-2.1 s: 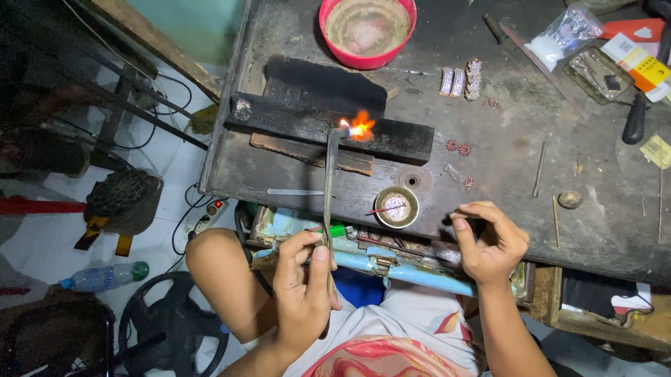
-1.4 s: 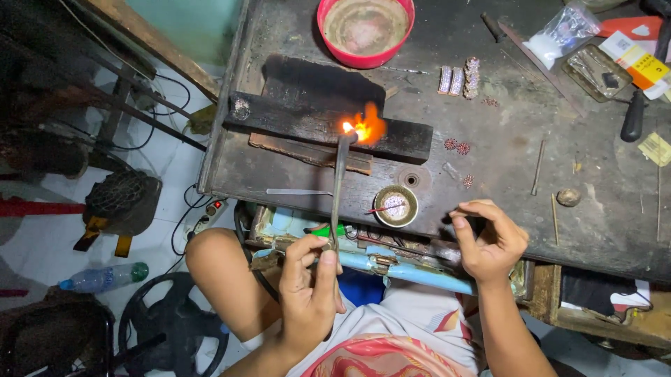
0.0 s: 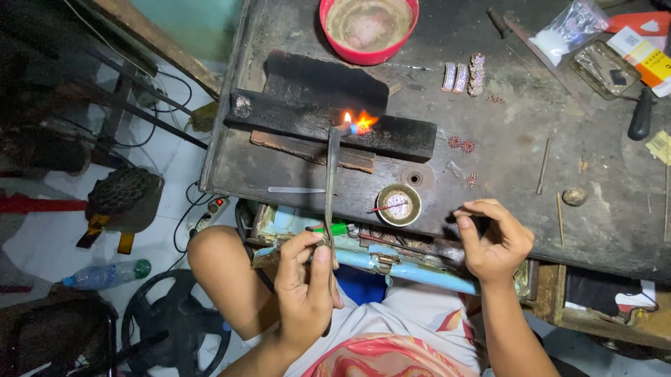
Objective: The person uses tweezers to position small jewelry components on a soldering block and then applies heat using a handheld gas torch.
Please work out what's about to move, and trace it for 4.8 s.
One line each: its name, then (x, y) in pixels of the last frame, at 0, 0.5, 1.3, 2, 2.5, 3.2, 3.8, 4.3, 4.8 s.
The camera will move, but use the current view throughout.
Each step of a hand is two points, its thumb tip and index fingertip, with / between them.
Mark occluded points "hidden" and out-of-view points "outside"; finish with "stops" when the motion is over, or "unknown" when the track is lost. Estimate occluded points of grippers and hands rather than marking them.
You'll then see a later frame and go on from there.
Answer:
handheld gas torch: (328, 223) (330, 225) (332, 221) (326, 221) (352, 223) (332, 220) (319, 216) stops
left hand: (322, 255)/(319, 239) (325, 260)/(322, 243) (326, 251)/(323, 237) (323, 254)/(316, 240) (349, 257)/(351, 242) (325, 251)/(325, 236) (310, 244)/(310, 234) stops

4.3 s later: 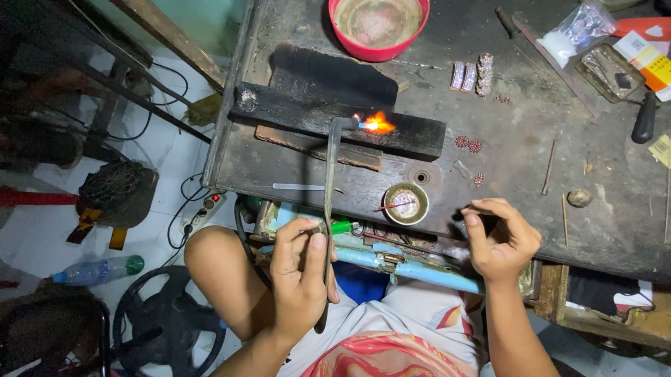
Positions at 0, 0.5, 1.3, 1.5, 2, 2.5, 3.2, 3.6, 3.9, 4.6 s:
handheld gas torch: (327, 212) (329, 211) (330, 212) (333, 212) (337, 216) (341, 217) (302, 196) (311, 198) (327, 205) (340, 212)
left hand: (316, 242)/(318, 228) (318, 241)/(321, 226) (323, 243)/(320, 229) (325, 244)/(327, 229) (331, 247)/(328, 231) (336, 248)/(336, 230) (288, 218)/(289, 208) (299, 224)/(299, 208) (318, 232)/(316, 219) (331, 242)/(330, 224)

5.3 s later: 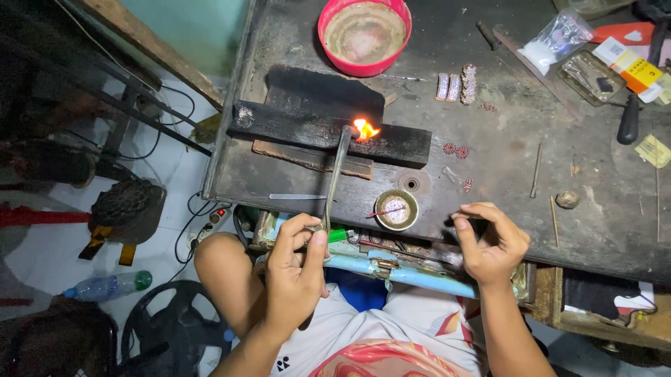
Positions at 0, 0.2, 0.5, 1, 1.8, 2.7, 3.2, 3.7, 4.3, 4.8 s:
handheld gas torch: (327, 214) (326, 211) (326, 211) outside (191, 94) hidden hidden hidden hidden hidden
curved metal tweezers: (300, 196) (300, 196) (300, 196) (300, 196) (300, 196) (300, 196) (300, 196) (300, 196) (312, 198) (313, 177)
light blue tool drawer: (382, 253) (382, 253) (382, 253) (382, 253) (382, 253) (382, 253) (382, 253) (388, 257) (389, 260) (382, 289)
left hand: (319, 237)/(319, 224) (319, 233)/(321, 221) (317, 231)/(321, 218) outside (191, 97)/(183, 99) (175, 282)/(166, 278) unknown
right hand: (461, 214)/(463, 210) (460, 215)/(463, 210) (462, 215)/(465, 211) (460, 216)/(465, 210) (452, 213)/(456, 215) (453, 214)/(457, 216) (453, 232)/(455, 233) (415, 299)/(422, 274) (409, 298)/(415, 286) (401, 351)/(406, 332)

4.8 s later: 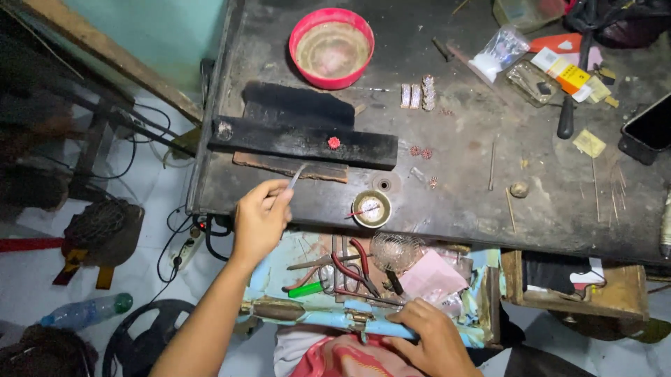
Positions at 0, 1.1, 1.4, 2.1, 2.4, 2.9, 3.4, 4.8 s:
curved metal tweezers: (292, 182) (314, 161) (312, 159) (312, 156) (313, 155) (326, 154) (348, 172) (357, 182)
small flower-shaped jewelry piece: (333, 142) (333, 142) (333, 142) (333, 142) (333, 142) (355, 145) (385, 165) (397, 173)
left hand: (288, 192)/(292, 189) (311, 166)/(315, 174) (310, 162)/(312, 171) (311, 158)/(311, 165) (312, 158)/(312, 164) (312, 158)/(318, 156) (326, 163)/(335, 165) (335, 183)/(343, 175)
right hand: (384, 338)/(387, 321) (491, 251)/(496, 256) stops

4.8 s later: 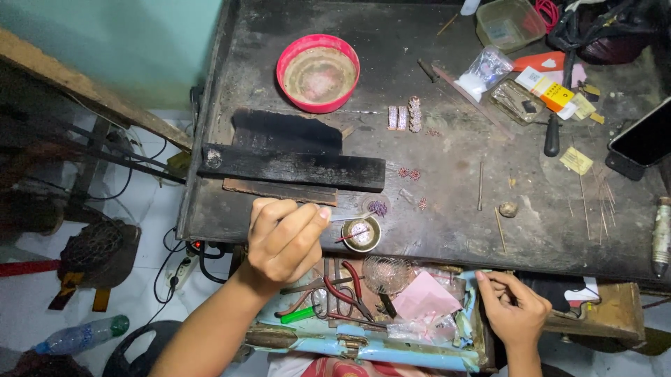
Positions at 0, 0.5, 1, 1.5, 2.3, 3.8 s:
curved metal tweezers: (338, 220) (298, 90) (298, 82) (300, 84) (296, 79) (261, 101)
small flower-shaped jewelry piece: (377, 208) (316, 88) (313, 84) (314, 87) (311, 81) hidden
left hand: (317, 219)/(325, 212) (289, 89)/(292, 95) (293, 79)/(274, 69) (300, 76)/(276, 61) (284, 77)/(273, 79) (261, 83)/(259, 97)

